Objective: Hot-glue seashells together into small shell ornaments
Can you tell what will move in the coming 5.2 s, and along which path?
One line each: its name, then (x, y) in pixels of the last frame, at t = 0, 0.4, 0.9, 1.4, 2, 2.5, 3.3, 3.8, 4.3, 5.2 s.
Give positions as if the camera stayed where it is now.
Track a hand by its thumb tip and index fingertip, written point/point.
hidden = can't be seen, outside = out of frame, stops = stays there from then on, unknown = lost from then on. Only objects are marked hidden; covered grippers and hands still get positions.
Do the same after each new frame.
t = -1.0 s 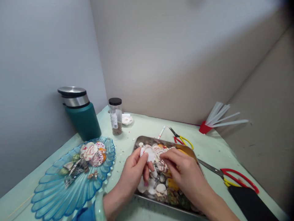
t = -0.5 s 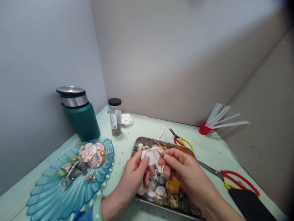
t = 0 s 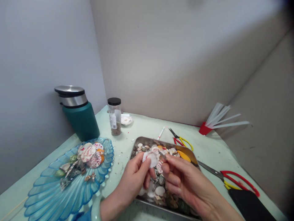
small silver metal hair clip: (162, 155) (158, 156) (156, 158) (157, 157) (156, 157) (154, 157) (153, 160) (156, 159) (156, 161) (150, 168)
left hand: (154, 157)/(152, 166) (154, 158)/(154, 166) (156, 161)/(156, 173) (158, 163)/(158, 172) (160, 165)/(158, 173) (156, 160)/(154, 163) (156, 160)/(153, 162) (157, 160)/(153, 154) (157, 162)/(154, 153) (151, 155)/(156, 150)
right hand: (166, 154)/(167, 165) (164, 160)/(162, 162) (164, 162)/(160, 162) (163, 163)/(161, 165) (162, 164)/(161, 166) (159, 164)/(162, 173) (155, 166)/(160, 179) (158, 165)/(163, 178) (159, 169)/(160, 177) (157, 166)/(159, 158)

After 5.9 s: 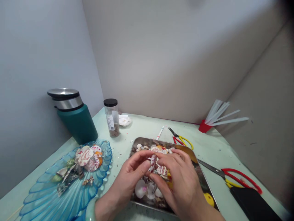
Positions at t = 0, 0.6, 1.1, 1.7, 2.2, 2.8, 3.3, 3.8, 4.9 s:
white scallop shell with maroon markings: (153, 163) (155, 159) (156, 162) (155, 161) (154, 159) (149, 159) (147, 163) (146, 165) (143, 167)
small silver metal hair clip: (149, 169) (156, 168) hidden hidden hidden (147, 160) (151, 156) (149, 159) (147, 162)
left hand: (150, 160)/(155, 154) (156, 163)/(153, 152) (159, 166)/(155, 155) (158, 166)/(155, 154) (156, 167)/(154, 153) (154, 163)/(148, 150) (155, 164)/(147, 152) (150, 159)/(150, 161) (149, 159)/(148, 165)
right hand: (155, 171)/(157, 164) (155, 172)/(157, 158) (247, 171)/(248, 167) (210, 153)/(206, 157) unknown

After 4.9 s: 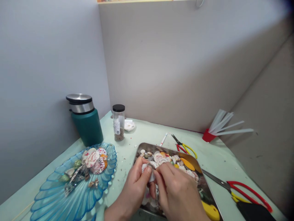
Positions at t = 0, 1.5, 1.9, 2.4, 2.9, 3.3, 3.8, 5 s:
white scallop shell with maroon markings: (148, 173) (152, 169) (153, 171) (151, 168) (150, 167) (151, 168) (153, 165) (157, 161)
small silver metal hair clip: (152, 168) (154, 162) (154, 163) (153, 160) (151, 159) (152, 160) (154, 161) (155, 167)
left hand: (154, 164)/(152, 170) (156, 164)/(154, 167) (157, 165)/(154, 168) (156, 164)/(153, 164) (152, 159)/(151, 163) (148, 159)/(150, 166) (152, 160)/(155, 158) (154, 163)/(155, 159)
right hand: (159, 171)/(159, 182) (160, 164)/(159, 168) (160, 163)/(162, 172) (158, 164)/(158, 165) (157, 166)/(160, 169) (155, 169)/(158, 173) (159, 165)/(162, 173) (161, 166)/(155, 153)

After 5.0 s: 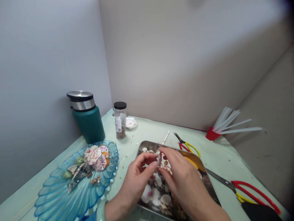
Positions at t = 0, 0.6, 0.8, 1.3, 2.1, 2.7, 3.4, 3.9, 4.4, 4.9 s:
small silver metal hair clip: (158, 166) (155, 171) (155, 171) (155, 171) (155, 171) (155, 170) (153, 174) stops
left hand: (157, 161)/(157, 158) (159, 165)/(157, 159) (159, 165)/(156, 159) (159, 165)/(156, 160) (158, 166)/(158, 160) (158, 165)/(159, 159) (157, 163)/(158, 155) (157, 163)/(160, 155) (156, 161)/(155, 155) (156, 159)/(152, 162)
right hand: (164, 165)/(158, 151) (162, 169)/(156, 157) (161, 170)/(156, 157) (161, 172)/(156, 158) (159, 174)/(157, 168) (159, 174)/(156, 166) (156, 172)/(154, 160) (156, 172)/(155, 162) (161, 166)/(159, 153) (159, 168)/(156, 153)

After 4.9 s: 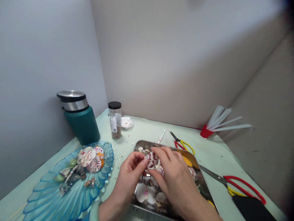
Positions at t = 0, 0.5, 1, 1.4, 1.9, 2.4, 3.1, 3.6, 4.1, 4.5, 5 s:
white scallop shell with maroon markings: (152, 160) (153, 159) (153, 159) (151, 161) (152, 166) (152, 166) (153, 165) (155, 165) (155, 165) (152, 164) (152, 165)
small silver metal hair clip: (148, 173) (148, 173) (149, 172) (149, 172) (150, 174) (152, 169) (153, 168) (154, 165) stops
left hand: (151, 159)/(147, 161) (150, 158)/(147, 160) (148, 157)/(150, 157) (152, 161)/(149, 167) (150, 164)/(149, 168) (156, 172)/(149, 168) (158, 171)/(151, 169) (157, 173)/(151, 161) (157, 170)/(155, 162) (155, 167)/(155, 157) (154, 168)/(156, 157)
right hand: (154, 167)/(151, 152) (156, 165)/(152, 152) (158, 164)/(153, 151) (159, 171)/(150, 157) (156, 173)/(151, 157) (159, 168)/(151, 162) (159, 170)/(153, 164) (159, 175)/(151, 159) (157, 181)/(148, 163) (154, 176)/(146, 159) (155, 175)/(146, 161)

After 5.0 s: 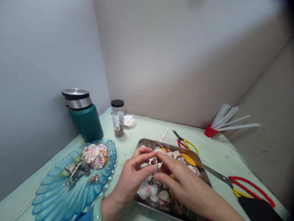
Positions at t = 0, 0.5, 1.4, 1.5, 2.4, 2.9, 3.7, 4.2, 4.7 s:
white scallop shell with maroon markings: (154, 163) (154, 163) (152, 164) (152, 165) (153, 169) stops
small silver metal hair clip: (156, 164) (155, 163) (151, 158) stops
left hand: (157, 166)/(158, 155) (157, 167)/(157, 155) (154, 159)/(156, 157) (154, 159)/(156, 158) (156, 160)/(157, 167) (157, 161)/(156, 170) (156, 160)/(157, 168) (156, 159)/(157, 165) (155, 160)/(156, 165)
right hand: (157, 173)/(148, 159) (157, 174)/(151, 168) (156, 164)/(156, 167) (157, 165)/(157, 164) (157, 161)/(159, 168) (157, 161)/(159, 169) (158, 159)/(158, 168) stops

